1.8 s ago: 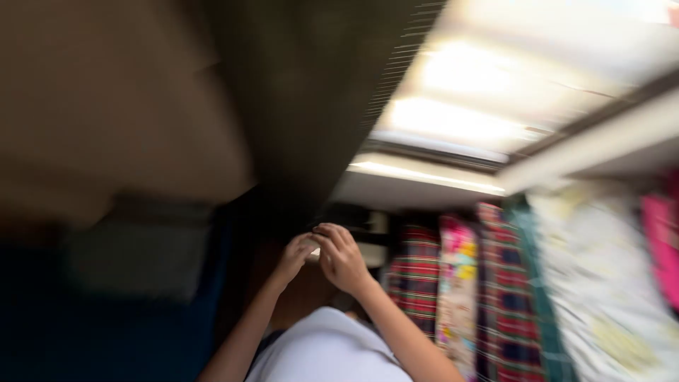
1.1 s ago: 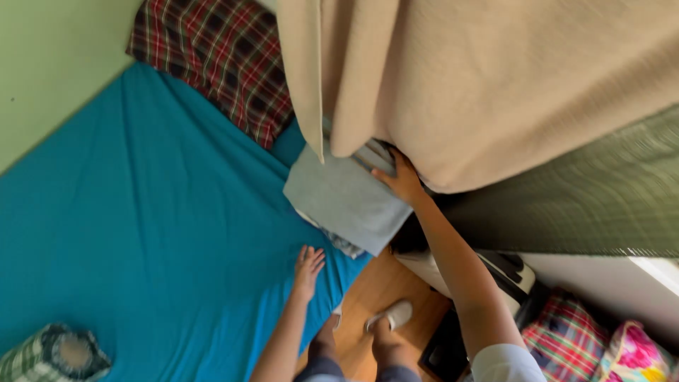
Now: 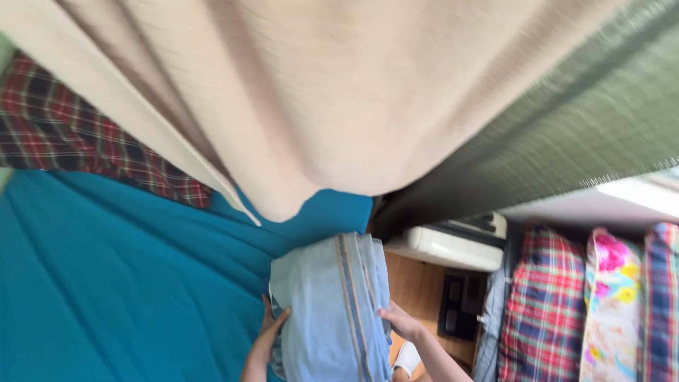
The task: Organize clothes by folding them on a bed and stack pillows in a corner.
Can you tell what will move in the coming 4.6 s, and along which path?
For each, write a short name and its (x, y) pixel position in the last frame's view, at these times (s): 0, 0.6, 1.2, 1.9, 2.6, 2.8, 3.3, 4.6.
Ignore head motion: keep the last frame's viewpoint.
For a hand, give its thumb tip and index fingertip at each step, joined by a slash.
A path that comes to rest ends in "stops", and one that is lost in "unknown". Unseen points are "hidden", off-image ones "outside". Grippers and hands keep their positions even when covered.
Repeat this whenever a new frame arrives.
stack of folded clothes with light blue top: (329, 310) (407, 320) outside outside outside outside stops
left hand: (292, 304)/(263, 290) (356, 292)/(321, 253) outside outside outside outside outside outside
right hand: (379, 306)/(371, 292) (462, 337)/(445, 304) outside outside outside outside outside outside

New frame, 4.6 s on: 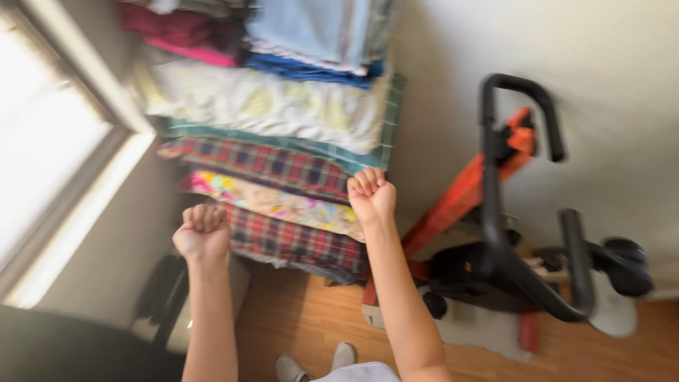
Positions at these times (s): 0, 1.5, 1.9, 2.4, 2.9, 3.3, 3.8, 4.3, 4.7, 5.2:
left hand: (189, 219)/(188, 226) outside outside outside outside outside outside outside outside outside
right hand: (372, 174)/(382, 182) outside outside outside outside outside outside outside outside outside

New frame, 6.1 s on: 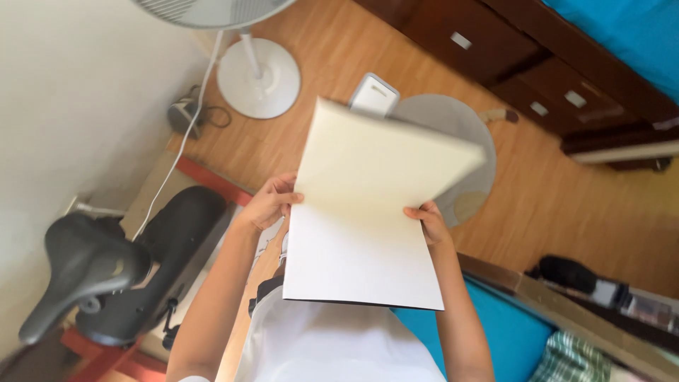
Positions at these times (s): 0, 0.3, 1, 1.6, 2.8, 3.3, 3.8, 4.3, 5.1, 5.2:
large white paper sheet: (366, 207) (355, 227) (355, 209) (370, 225) (338, 221) (367, 137) (416, 121) (445, 142) (437, 135) (435, 127)
white trash bin lid: (373, 98) (373, 98) (373, 98) (373, 98) (373, 98) (373, 98) (373, 98) (373, 98) (410, 91) (415, 85)
left hand: (303, 197)/(312, 178) (277, 201)/(289, 205) (325, 209)/(324, 186) (320, 219)/(324, 207) (280, 210)/(275, 197) (315, 121)/(310, 111) (367, 119)/(367, 109) (365, 156)/(369, 143) (404, 96)/(415, 83) (410, 84)/(423, 71)
right hand: (405, 210)/(402, 191) (403, 192)/(399, 186) (358, 198)/(363, 186) (378, 204)/(378, 197) (391, 232)/(379, 220) (413, 179)/(409, 176) (441, 151)/(444, 144) (445, 171)/(452, 170) (434, 164)/(441, 165) (431, 155)/(437, 155)

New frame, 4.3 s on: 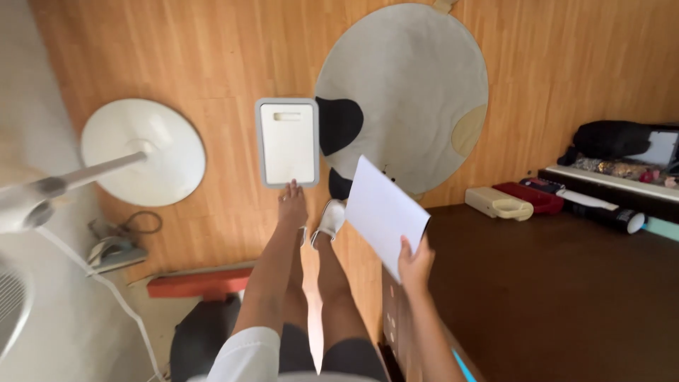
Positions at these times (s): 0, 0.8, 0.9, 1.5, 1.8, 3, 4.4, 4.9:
large white paper sheet: (384, 215) (370, 198) (362, 187) (296, 130) hidden hidden hidden hidden
white trash bin lid: (287, 143) (308, 112) (309, 101) (300, 88) (296, 89) (269, 121) (269, 121) hidden
left hand: (301, 207)/(299, 182) (299, 141)/(302, 116) (297, 120)/(303, 90) (283, 101)/(304, 82) (288, 105)/(301, 90) (303, 173)/(300, 160) outside outside
right hand: (404, 238)/(415, 227) (387, 223)/(398, 212) (378, 211)/(387, 201) (302, 157)/(300, 132) (300, 161)/(296, 140) (317, 178)/(311, 168) outside outside

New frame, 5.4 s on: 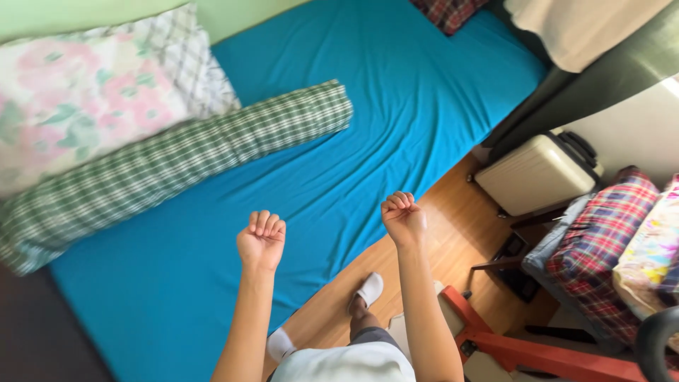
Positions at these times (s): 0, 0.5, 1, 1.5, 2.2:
left hand: (259, 220)/(250, 229) (388, 144)/(379, 150) (437, 64)/(430, 70) (458, 8)/(452, 14) outside
right hand: (405, 199)/(412, 202) (498, 134)/(507, 135) (537, 72)/(545, 72) (555, 11)/(564, 10) outside

